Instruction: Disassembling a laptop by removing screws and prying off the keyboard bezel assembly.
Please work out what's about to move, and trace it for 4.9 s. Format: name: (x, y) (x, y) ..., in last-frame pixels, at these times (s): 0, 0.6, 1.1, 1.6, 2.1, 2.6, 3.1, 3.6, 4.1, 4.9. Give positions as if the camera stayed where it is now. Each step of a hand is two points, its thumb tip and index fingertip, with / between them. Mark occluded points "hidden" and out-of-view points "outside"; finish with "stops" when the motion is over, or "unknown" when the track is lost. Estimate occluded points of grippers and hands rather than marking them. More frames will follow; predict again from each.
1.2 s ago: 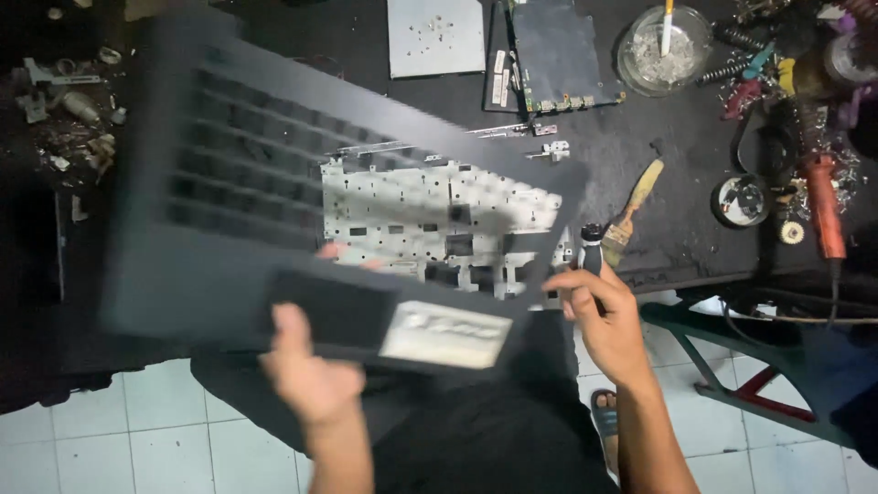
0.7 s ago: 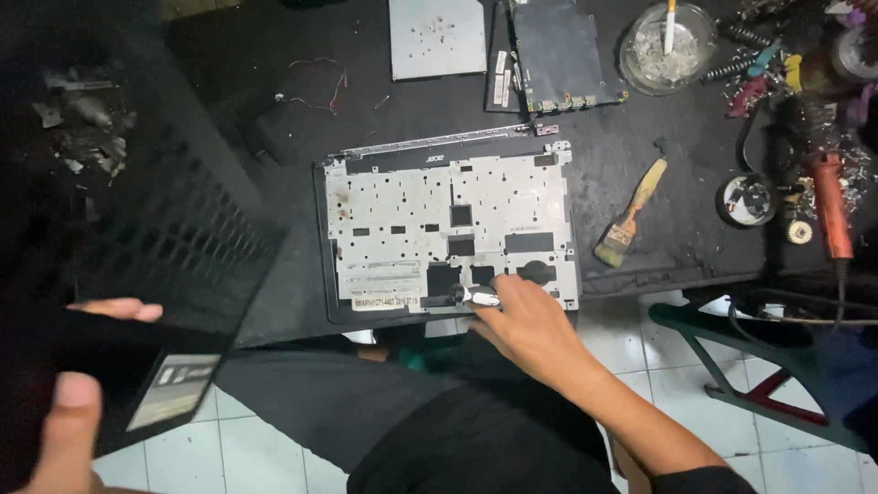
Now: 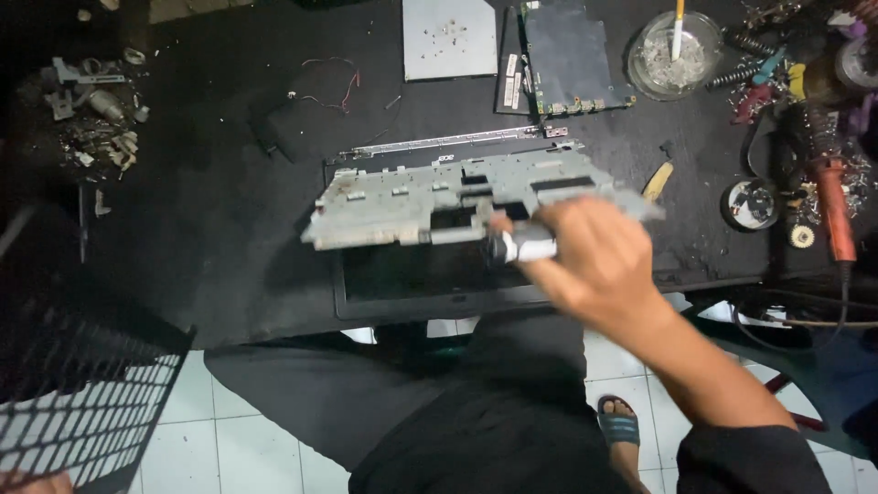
black keyboard bezel with palm rest: (66, 373) (386, 339) (434, 263) (448, 237) stops
silver perforated keyboard backing plate: (466, 199) (430, 101) (467, 223) (469, 237) (424, 275) (440, 236) (446, 226) (448, 235) stops
black and white screwdriver: (532, 246) (686, 120) (519, 324) (522, 328) (673, 203) (631, 145) (582, 147) stops
left hand: (145, 400)/(148, 373) (463, 477)/(481, 369) (512, 330)/(515, 285) (414, 327)/(424, 269) (355, 330)/(361, 300) (379, 295)/(410, 309) (387, 283)/(392, 256) (388, 292)/(409, 274) (340, 294)/(366, 299) (356, 225)/(321, 186)
right hand: (521, 222)/(527, 229) (570, 94)/(585, 107) (507, 270)/(525, 285) (491, 320)/(509, 319) (631, 253)/(633, 201) (611, 170)/(672, 119) (592, 196)/(575, 168) (539, 210)/(569, 183) (542, 204)/(566, 177) (536, 189)/(562, 143)

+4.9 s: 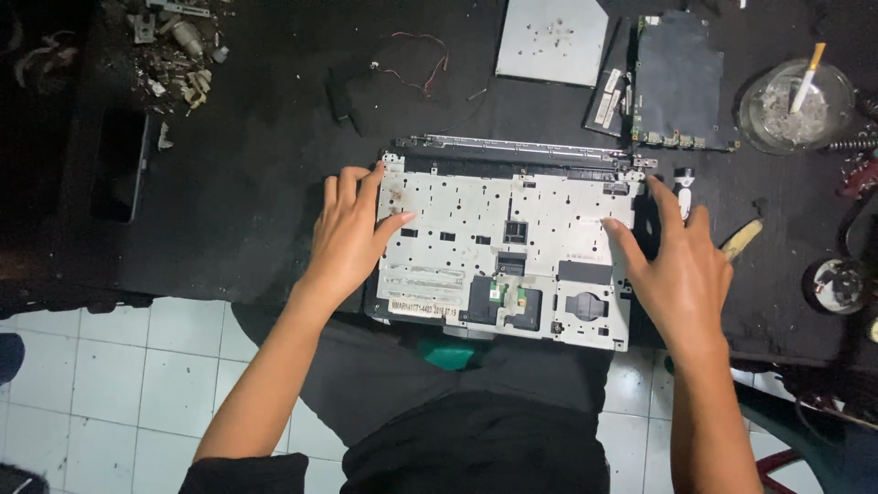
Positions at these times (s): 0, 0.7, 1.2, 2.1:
right hand: (610, 224)/(650, 179) (611, 225)/(635, 190) stops

